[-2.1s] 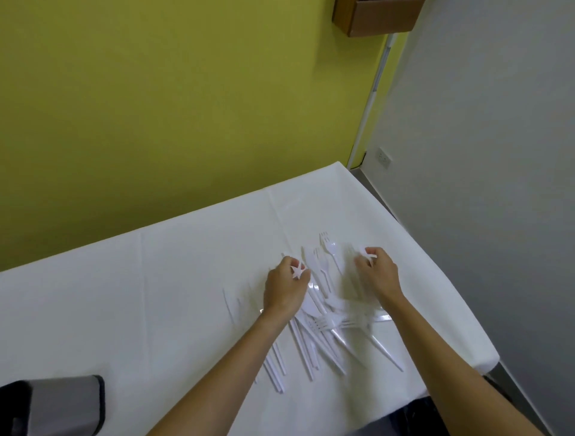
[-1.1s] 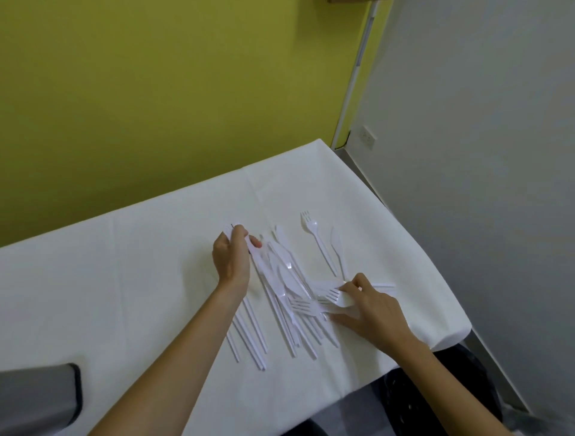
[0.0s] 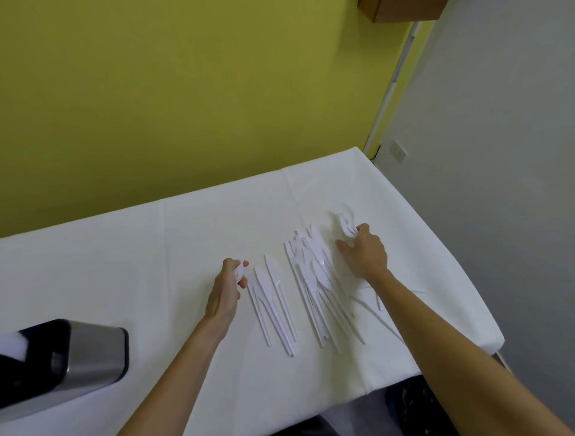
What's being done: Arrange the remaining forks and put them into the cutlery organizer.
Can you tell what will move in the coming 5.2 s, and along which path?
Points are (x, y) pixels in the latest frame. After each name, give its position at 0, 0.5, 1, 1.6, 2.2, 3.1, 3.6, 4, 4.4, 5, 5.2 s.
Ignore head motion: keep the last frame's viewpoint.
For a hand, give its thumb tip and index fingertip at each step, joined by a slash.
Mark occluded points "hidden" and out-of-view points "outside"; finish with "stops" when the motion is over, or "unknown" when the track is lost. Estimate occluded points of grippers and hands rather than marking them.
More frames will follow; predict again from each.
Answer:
bunch of white plastic forks: (350, 234) (349, 234) (347, 248) (317, 279) (290, 290) (290, 288) (291, 285) (292, 272) (282, 266) (279, 269) (280, 273)
left hand: (238, 259)/(251, 265) (240, 251)/(250, 255) (227, 239)/(235, 256) (252, 220)/(277, 244) (268, 228)/(278, 243) (288, 274)/(284, 258) (290, 266)/(273, 242) (295, 263)/(280, 241) (267, 249)/(267, 235) (265, 239)/(263, 215) (271, 247)/(277, 230)
right hand: (341, 239)/(356, 239) (360, 238)/(359, 239) (331, 252)/(322, 268) (293, 284)/(283, 302) (266, 287)/(253, 299) (259, 303)/(286, 308) (267, 295)/(290, 302) (279, 277)/(292, 290) (261, 279)/(272, 272) (263, 284)/(281, 291) (259, 288)/(281, 304)

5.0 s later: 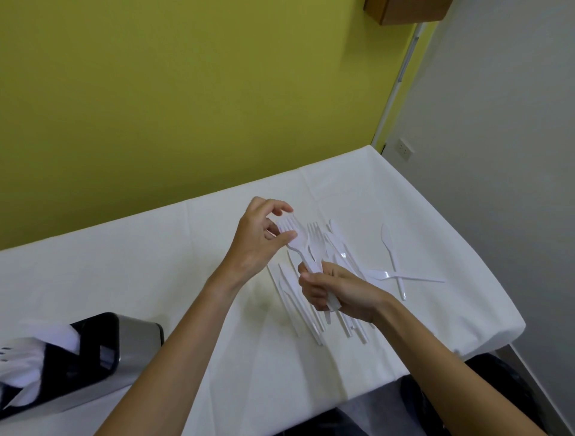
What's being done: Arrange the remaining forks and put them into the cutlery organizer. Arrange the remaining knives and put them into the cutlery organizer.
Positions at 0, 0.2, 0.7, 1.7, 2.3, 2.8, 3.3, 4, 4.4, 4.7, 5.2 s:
bunch of white plastic forks: (309, 261) (310, 265) (304, 271) (68, 319) (43, 345) outside (15, 375) stops
left hand: (296, 232)/(293, 210) (302, 240)/(306, 223) (307, 251)/(301, 238) outside outside outside/(2, 343) outside outside (1, 265)/(70, 239) (240, 273)/(240, 271) (304, 287)/(278, 274)
right hand: (297, 274)/(315, 280) (294, 278)/(317, 292) (294, 273)/(302, 299) (20, 345)/(49, 358) outside/(17, 384) outside (4, 396)/outside outside (184, 330)/(198, 281) (333, 306)/(337, 277) (396, 278)/(407, 263)

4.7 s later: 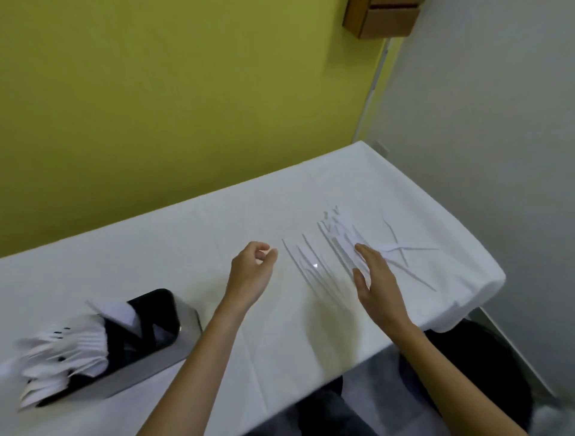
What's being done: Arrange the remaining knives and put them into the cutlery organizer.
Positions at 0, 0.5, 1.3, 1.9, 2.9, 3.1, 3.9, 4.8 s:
first bunch of white plastic knives: (399, 249) (401, 243) (389, 229) (344, 242) (326, 242) (316, 245) (151, 259) (116, 319)
left hand: (274, 247)/(271, 247) (323, 262)/(297, 254) (295, 282)/(294, 266) (327, 228)/(327, 226) (321, 213)/(311, 214) (309, 215)/(298, 220) (26, 259)/(54, 263) outside/(56, 328)
right hand: (356, 270)/(357, 246) (399, 249)/(406, 236) (394, 236)/(394, 241) (350, 242)/(339, 254) (318, 252)/(330, 253) (305, 249)/(315, 260) (129, 265)/(136, 280) (99, 313)/(82, 288)

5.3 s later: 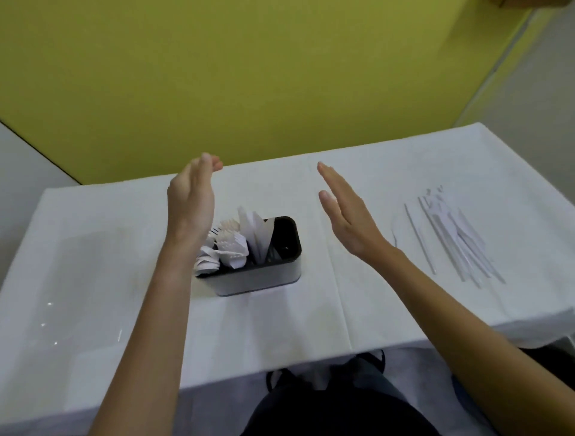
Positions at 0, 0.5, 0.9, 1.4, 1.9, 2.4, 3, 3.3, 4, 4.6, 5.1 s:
second bunch of white plastic knives: (467, 238) (467, 238) (468, 229) (474, 227) (461, 224) (493, 220) (477, 220) (474, 220) (475, 209) (471, 214) (460, 205)
left hand: (203, 154)/(222, 160) (410, 222)/(381, 221) (430, 228)/(407, 220) (411, 235)/(401, 220) (400, 225)/(395, 220) (432, 183)/(434, 189) (454, 182)/(452, 188) (460, 183)/(450, 182) (468, 152)/(459, 139) (455, 156)/(456, 182) (471, 168)/(450, 170)
right hand: (321, 192)/(320, 167) (468, 236)/(485, 227) (480, 231)/(490, 234) (498, 221)/(494, 223) (467, 225)/(479, 232) (490, 226)/(479, 223) (472, 207)/(450, 214) (471, 206)/(467, 220) (468, 216)/(493, 228) (458, 215)/(472, 222) (449, 208)/(451, 203)

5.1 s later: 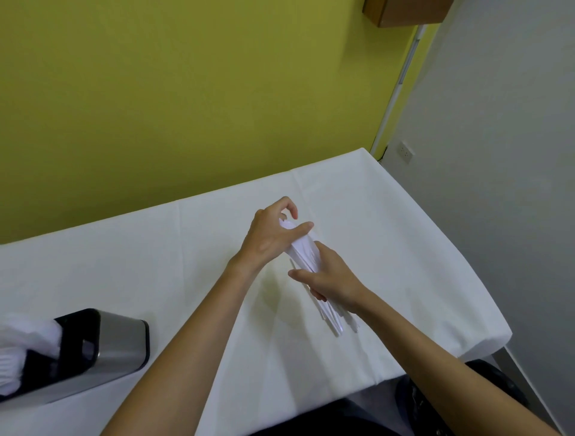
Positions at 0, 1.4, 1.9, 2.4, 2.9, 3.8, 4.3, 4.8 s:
second bunch of white plastic knives: (310, 263) (318, 233) (311, 251) (280, 237) (107, 286) (42, 347) (38, 353) (38, 353)
left hand: (313, 222)/(293, 225) (231, 236)/(260, 231) (219, 252)/(260, 231) (160, 253)/(200, 226) outside outside outside outside/(32, 233)
right hand: (290, 271)/(300, 261) (306, 220)/(306, 238) (295, 239)/(294, 258) (259, 231)/(257, 254) (64, 294)/(74, 320) (13, 377)/(39, 346) outside (156, 295)/(170, 255)

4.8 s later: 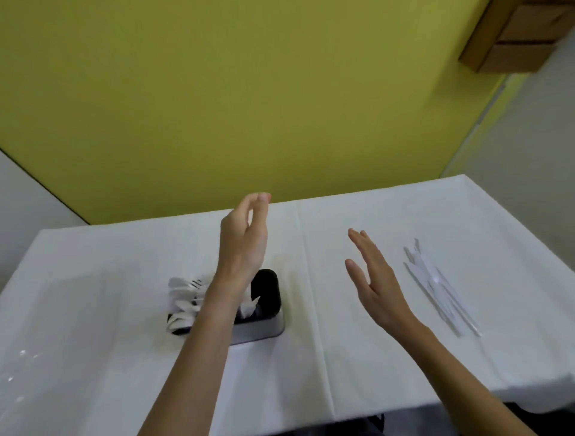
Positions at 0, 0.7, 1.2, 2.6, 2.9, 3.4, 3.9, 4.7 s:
third bunch of white plastic knives: (440, 288) (436, 282) (428, 274) (489, 289) (471, 281) (443, 268) (448, 270) (455, 274)
left hand: (260, 193)/(273, 196) (452, 290)/(416, 281) (402, 277)/(398, 279) (406, 234)/(402, 250) (412, 231)/(414, 248) (427, 234)/(446, 246) (452, 231)/(448, 246) (424, 206)/(430, 225)
right hand: (347, 260)/(347, 232) (455, 275)/(449, 273) (436, 281)/(446, 278) (469, 286)/(488, 295) (457, 277)/(452, 290) (444, 268)/(429, 275) (443, 270)/(432, 277) (441, 280)/(456, 288)

